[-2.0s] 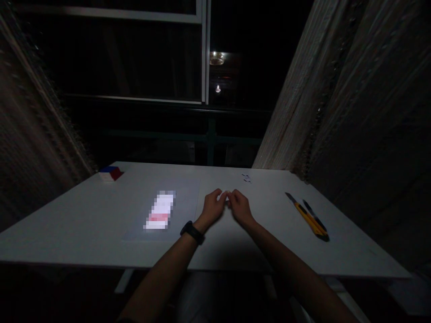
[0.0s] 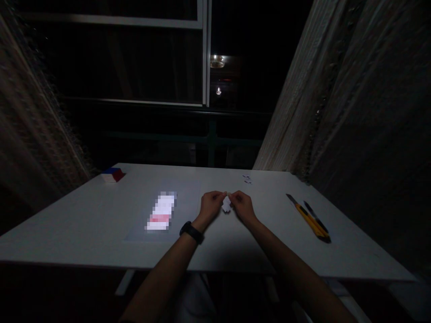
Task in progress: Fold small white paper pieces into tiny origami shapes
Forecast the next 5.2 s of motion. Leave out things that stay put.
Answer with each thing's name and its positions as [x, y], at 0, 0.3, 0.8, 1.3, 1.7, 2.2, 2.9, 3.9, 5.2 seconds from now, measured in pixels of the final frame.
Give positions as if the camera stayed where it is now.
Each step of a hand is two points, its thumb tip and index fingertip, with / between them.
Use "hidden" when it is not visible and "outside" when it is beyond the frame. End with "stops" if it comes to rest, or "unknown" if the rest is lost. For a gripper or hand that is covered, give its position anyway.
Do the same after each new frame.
small white folded paper piece: [226, 204] [225, 201] [224, 197] [223, 195] [222, 195] [223, 195] [224, 197] stops
right hand: [229, 194]/[231, 199] [228, 196]/[230, 194] [226, 201]/[233, 195] [229, 204]/[224, 198] [228, 204]/[223, 197] [230, 201]/[224, 199] [233, 200]/[226, 198] [228, 196]/[229, 198] [228, 196]/[230, 197]

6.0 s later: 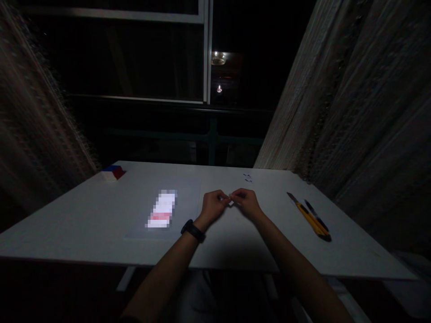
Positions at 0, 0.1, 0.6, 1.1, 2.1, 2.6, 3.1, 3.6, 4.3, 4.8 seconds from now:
right hand: [230, 196]/[232, 198] [230, 196]/[232, 198] [231, 194]/[234, 197] [231, 194]/[233, 197] [230, 197]/[233, 194] [235, 194]/[240, 191] [231, 200]/[236, 197] [230, 200]/[233, 196] [228, 199]/[231, 195] [226, 201]/[230, 200]

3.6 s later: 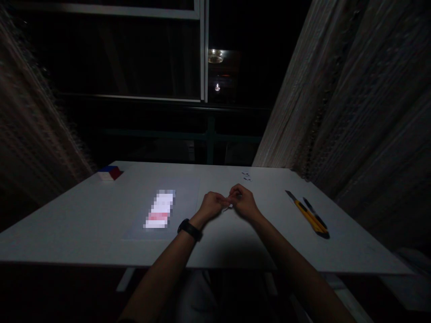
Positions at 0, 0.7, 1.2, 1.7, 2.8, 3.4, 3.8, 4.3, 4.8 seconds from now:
small white folded paper piece: [227, 205] [225, 199] [224, 201] [223, 202] [225, 202] [225, 194] stops
left hand: [229, 204]/[228, 205] [229, 195]/[226, 196] [224, 191]/[222, 197] [224, 194]/[220, 199] [225, 194]/[222, 199] [233, 200]/[227, 191] [229, 195]/[226, 191] stops

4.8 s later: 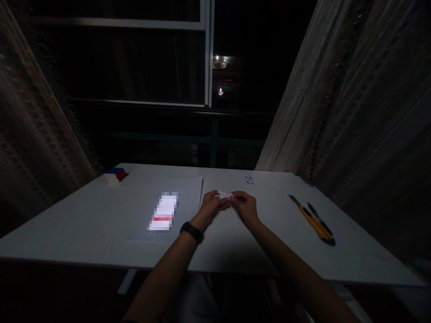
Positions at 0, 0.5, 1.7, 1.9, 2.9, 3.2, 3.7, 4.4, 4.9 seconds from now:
small white folded paper piece: [226, 195] [224, 195] [224, 197] [224, 197] [226, 198] [223, 199] [221, 196] [221, 196] [221, 206]
left hand: [230, 200]/[225, 196] [229, 201]/[224, 197] [226, 202]/[224, 197] [227, 202]/[225, 197] [227, 205]/[226, 200] [228, 201]/[226, 200] [224, 195]/[222, 194] [225, 195]/[222, 193] [225, 195]/[224, 206]
right hand: [231, 198]/[232, 198] [230, 197]/[231, 198] [234, 200]/[229, 201] [234, 200]/[229, 201] [236, 208]/[228, 205] [235, 209]/[227, 206] [229, 194]/[228, 207] [227, 197]/[227, 205] [226, 200]/[228, 208]

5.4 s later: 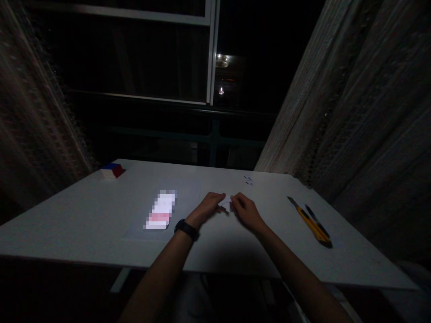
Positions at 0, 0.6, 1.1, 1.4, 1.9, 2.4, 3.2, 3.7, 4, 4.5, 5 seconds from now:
small white folded paper piece: [226, 205] [228, 205] [229, 205] [229, 204] [231, 207] [231, 208] [234, 204] [235, 205] [233, 207] stops
left hand: [228, 194]/[229, 205] [233, 207]/[223, 212] [234, 207]/[228, 211] [235, 206]/[230, 210] [235, 208]/[227, 214] [234, 208]/[224, 215] [235, 201]/[235, 202] [239, 209]/[233, 211] [237, 208]/[230, 212] stops
right hand: [233, 199]/[233, 206] [234, 202]/[234, 209] [235, 201]/[236, 206] [234, 201]/[233, 206] [231, 207]/[234, 208] [232, 205]/[235, 210] [236, 200]/[239, 205] [237, 199]/[239, 206] [244, 192]/[238, 203] [234, 202]/[239, 209] [238, 197]/[238, 207]

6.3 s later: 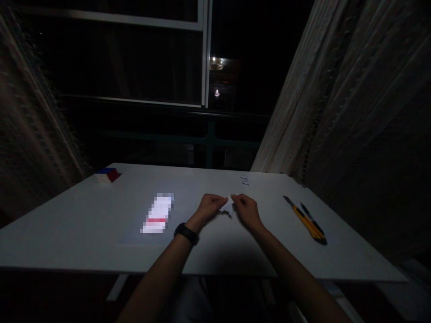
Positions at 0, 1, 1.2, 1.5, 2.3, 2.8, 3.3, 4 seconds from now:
left hand: [228, 199]/[228, 207] [224, 193]/[223, 203] [223, 193]/[223, 202] [222, 192]/[221, 200] [228, 204]/[231, 206] [220, 195]/[225, 197] [230, 204]/[227, 202] [229, 201]/[226, 196]
right hand: [233, 196]/[234, 204] [229, 205]/[228, 198] [231, 203]/[229, 198] [233, 205]/[227, 199] [229, 215]/[226, 202] [230, 204]/[230, 200] [226, 210]/[230, 201] [230, 201]/[233, 197]

